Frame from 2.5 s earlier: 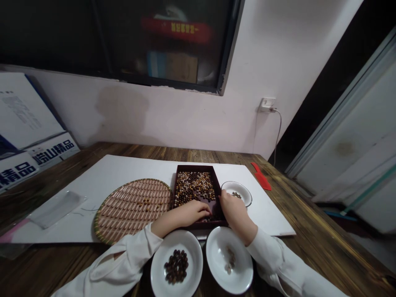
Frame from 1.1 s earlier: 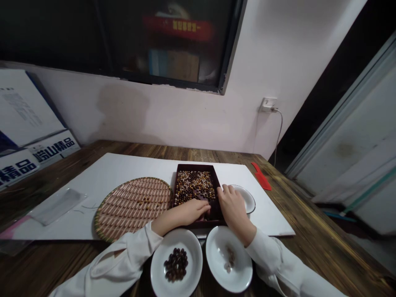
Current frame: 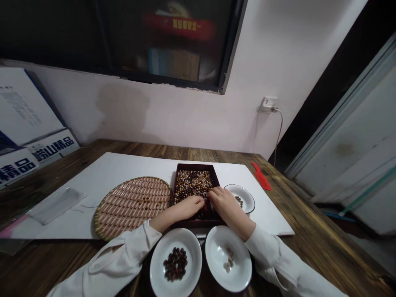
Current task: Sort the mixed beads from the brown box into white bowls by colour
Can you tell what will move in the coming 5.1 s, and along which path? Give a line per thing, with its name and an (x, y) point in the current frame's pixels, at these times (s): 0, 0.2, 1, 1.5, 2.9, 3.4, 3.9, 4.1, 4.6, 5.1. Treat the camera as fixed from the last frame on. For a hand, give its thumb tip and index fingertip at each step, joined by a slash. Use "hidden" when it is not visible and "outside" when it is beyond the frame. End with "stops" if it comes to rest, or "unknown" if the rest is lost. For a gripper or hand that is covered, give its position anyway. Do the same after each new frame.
left hand: (204, 201)/(203, 210) (203, 203)/(204, 207) (209, 201)/(204, 205) (206, 193)/(203, 198) (210, 193)/(205, 201) (208, 188)/(207, 194) (208, 190)/(206, 194) (208, 191)/(207, 195) stops
right hand: (210, 198)/(209, 200) (211, 197)/(209, 200) (208, 199)/(209, 201) (206, 202)/(203, 201) (210, 202)/(200, 197) stops

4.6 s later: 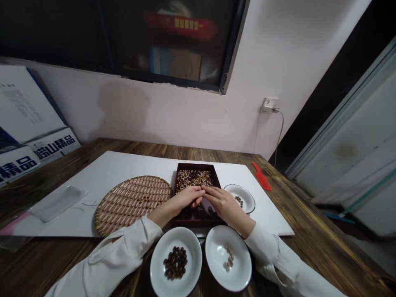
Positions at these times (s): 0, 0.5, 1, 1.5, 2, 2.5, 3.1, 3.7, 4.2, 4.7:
left hand: (208, 191)/(206, 197) (210, 190)/(207, 197) (208, 187)/(206, 191) (210, 189)/(206, 197) (212, 190)/(207, 203) (213, 193)/(207, 207) (214, 194)/(207, 208) (215, 195)/(208, 209) (209, 198)/(209, 201) (215, 200)/(206, 202)
right hand: (212, 200)/(199, 195) (210, 199)/(200, 194) (212, 197)/(201, 190) (213, 195)/(206, 188) (215, 193)/(211, 186) (218, 192)/(218, 189) (220, 192)/(223, 195) (219, 193)/(222, 196) stops

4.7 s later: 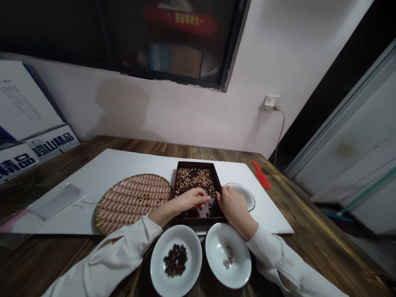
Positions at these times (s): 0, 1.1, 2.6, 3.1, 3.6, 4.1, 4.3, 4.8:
left hand: (215, 198)/(206, 201) (211, 191)/(206, 194) (210, 193)/(209, 197) (211, 194)/(210, 197) (209, 195)/(209, 196) (210, 192)/(212, 194) (211, 191)/(213, 193) (208, 184)/(211, 191)
right hand: (218, 193)/(222, 194) (213, 194)/(209, 189) (205, 201)/(199, 197) (206, 202)/(199, 196) (208, 201)/(198, 196) (208, 200)/(199, 194) (208, 199)/(200, 193) (207, 198)/(199, 187)

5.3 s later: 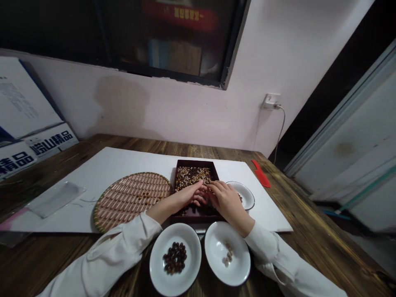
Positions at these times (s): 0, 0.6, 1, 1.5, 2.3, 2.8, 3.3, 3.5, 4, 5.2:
left hand: (204, 178)/(209, 192) (205, 180)/(210, 193) (204, 181)/(210, 194) (206, 182)/(211, 195) (212, 199)/(209, 201) (199, 199)/(198, 189) (199, 202)/(198, 194) (198, 202)/(198, 195) (200, 204)/(201, 201) (200, 205)/(203, 205)
right hand: (208, 192)/(206, 188) (215, 190)/(217, 191) (217, 190)/(220, 192) (219, 190)/(224, 193) (217, 192)/(222, 191) stops

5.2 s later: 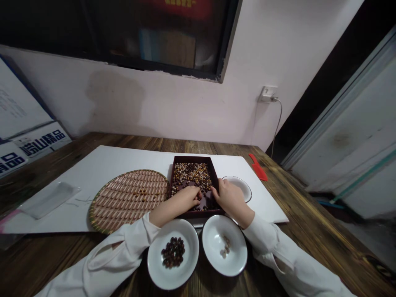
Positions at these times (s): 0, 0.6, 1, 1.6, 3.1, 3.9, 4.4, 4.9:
dark brown bead: hidden hidden hidden hidden (206, 206) (200, 213) (197, 216) (149, 264)
left hand: (197, 200)/(201, 200) (198, 201)/(201, 201) (199, 200)/(201, 203) (204, 205)/(206, 204) (207, 210)/(208, 210) (200, 216)/(199, 215) (196, 218)/(198, 219) (197, 219)/(197, 219)

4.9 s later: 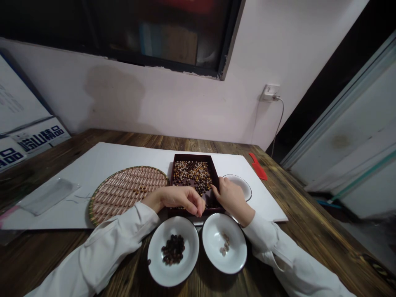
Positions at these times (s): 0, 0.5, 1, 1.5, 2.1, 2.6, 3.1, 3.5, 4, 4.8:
left hand: (198, 217)/(198, 217) (198, 217)/(203, 211) (198, 216)/(203, 210) (201, 218)/(207, 212) (207, 219)/(208, 213) (208, 220)/(207, 214) (210, 224)/(211, 221) stops

